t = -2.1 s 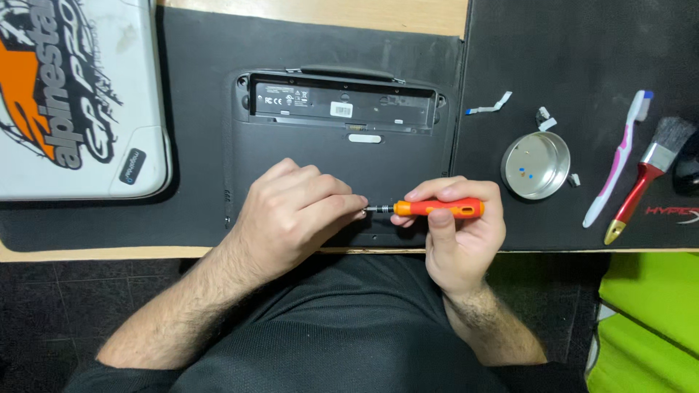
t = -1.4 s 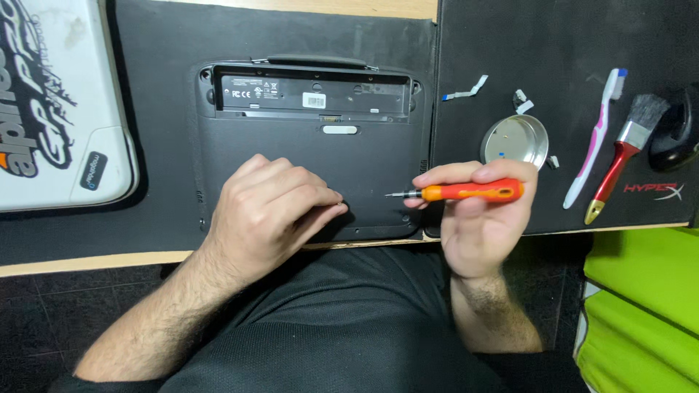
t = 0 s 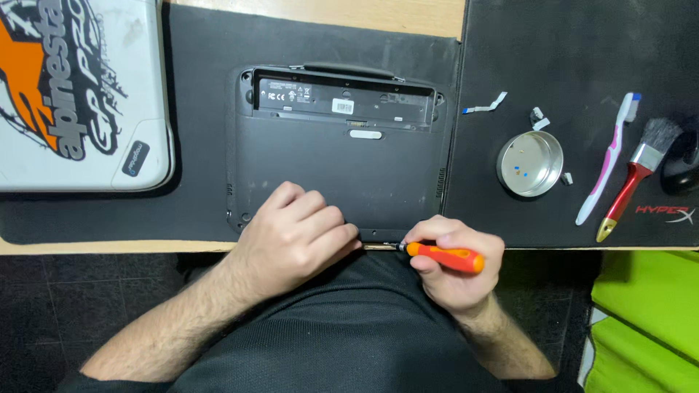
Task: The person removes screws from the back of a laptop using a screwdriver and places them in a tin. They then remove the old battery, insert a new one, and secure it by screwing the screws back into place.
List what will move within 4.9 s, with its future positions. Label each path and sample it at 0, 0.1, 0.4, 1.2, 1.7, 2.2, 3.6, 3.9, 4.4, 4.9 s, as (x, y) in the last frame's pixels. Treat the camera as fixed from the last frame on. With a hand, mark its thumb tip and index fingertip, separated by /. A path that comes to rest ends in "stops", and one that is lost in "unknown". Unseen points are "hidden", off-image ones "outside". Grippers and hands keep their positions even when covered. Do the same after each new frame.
orange-red screwdriver: (435, 255) (428, 257) (413, 251) (405, 250) (410, 243) (410, 242) (409, 240) (401, 250) (386, 242) (381, 242)
left hand: (364, 237)/(347, 231) (356, 225)/(351, 233) (352, 231)/(358, 236) (354, 237)/(367, 235) (355, 235)/(363, 235) (353, 233)/(359, 238) (354, 229)/(359, 234) (363, 239)/(352, 241) (353, 236)/(352, 240) (350, 236)/(349, 243)
right hand: (419, 264)/(440, 241) (408, 264)/(434, 243) (395, 258)/(420, 238) (388, 254)/(417, 240) (393, 251)/(423, 231) (392, 248)/(423, 228) (388, 245)/(419, 227) (383, 243)/(387, 232) (373, 253)/(420, 258) (368, 258)/(412, 255)

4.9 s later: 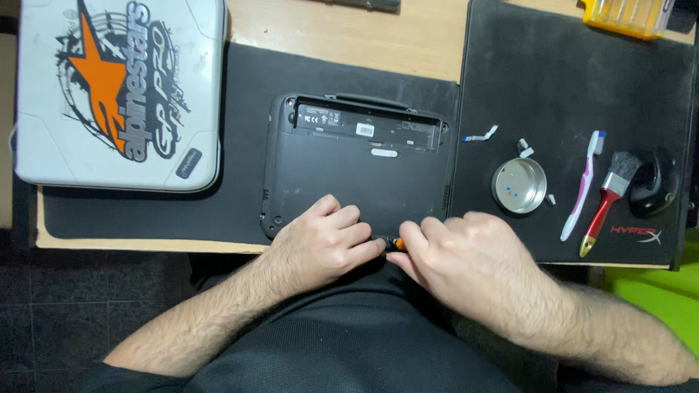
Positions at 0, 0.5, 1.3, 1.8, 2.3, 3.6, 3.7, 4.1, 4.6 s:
left hand: (374, 237)/(372, 243) (376, 238)/(375, 243) (375, 234)/(364, 246) (377, 237)/(365, 246) (378, 236)/(363, 246) (415, 253)/(392, 241) (411, 245)/(398, 244) (408, 272)/(395, 245) (406, 258)/(405, 250)
right hand: (389, 258)/(428, 254) (405, 240)/(416, 252) (397, 257)/(434, 263) (394, 255)/(434, 250) (397, 246)/(443, 250) (390, 263)/(426, 242) (420, 248)/(417, 245) (387, 260)/(431, 264) (426, 251)/(426, 265)

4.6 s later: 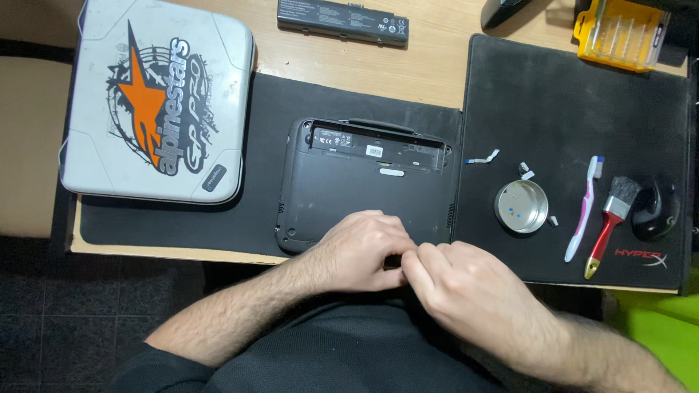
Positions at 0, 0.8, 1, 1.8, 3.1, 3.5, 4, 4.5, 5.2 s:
orange-red screwdriver: hidden hidden hidden hidden (478, 228) (472, 196) (472, 196) hidden hidden
black laptop battery: (343, 23) (343, 23) (343, 23) (343, 23) (343, 23) (343, 23) (343, 23) (349, 31) (385, 159)
left hand: (410, 271)/(409, 264) (418, 272)/(402, 260) (411, 267)/(400, 258) (415, 269)/(390, 262) (408, 237)/(397, 254) (378, 225)/(372, 161) (362, 129)/(356, 121) (327, 55)/(332, 12) (362, 137)/(372, 140)
right hand: (429, 264)/(429, 278) (418, 274)/(424, 282) (409, 268)/(421, 280) (419, 273)/(424, 285) (475, 236)/(482, 238) (456, 233)/(457, 219) (385, 152)/(385, 137) (403, 125)/(397, 107) (437, 189)/(438, 166)

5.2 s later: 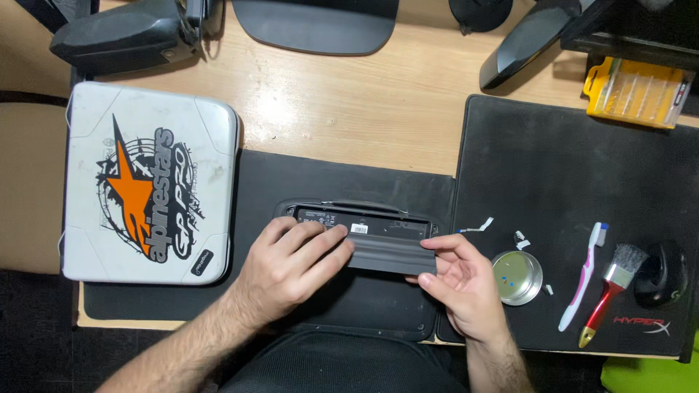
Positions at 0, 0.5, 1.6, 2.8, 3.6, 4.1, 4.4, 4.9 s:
black laptop battery: (366, 252) (342, 248) (361, 231) (361, 227) (360, 224) (360, 224) (360, 224) (366, 237)
left hand: (336, 248)/(348, 247) (300, 266)/(272, 238) (287, 239)/(291, 233) (292, 238)/(291, 231) (345, 272)/(335, 245) (332, 263)/(329, 250) (307, 297)/(276, 237) (271, 293)/(273, 227)
right hand: (420, 278)/(424, 247) (406, 282)/(406, 258) (424, 256)/(430, 243) (415, 255)/(418, 240) (383, 288)/(390, 253) (378, 289)/(379, 257) (393, 303)/(402, 270) (377, 338)/(383, 306)

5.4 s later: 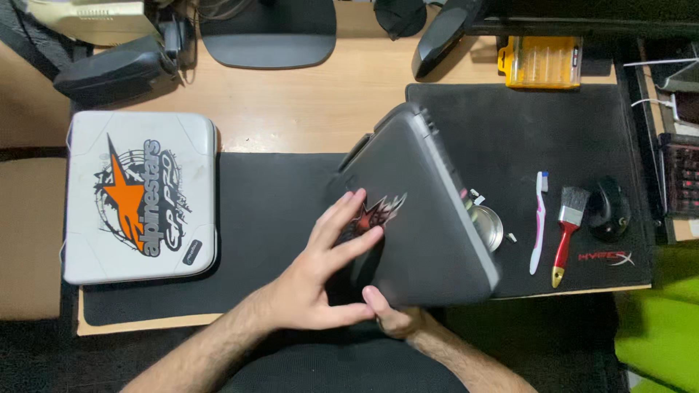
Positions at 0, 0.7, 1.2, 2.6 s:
orange-red screwdriver: (429, 232) (429, 232) (432, 233) (455, 218)
dark gray laptop with handle: (410, 213) (336, 226) (327, 216) (340, 201)
left hand: (376, 308)/(379, 232) (300, 289)/(340, 259) (273, 279)/(316, 254) (234, 124)/(273, 144)
right hand: (361, 286)/(388, 232) (363, 279)/(347, 262) (428, 243)/(427, 230) (406, 262)/(427, 228)

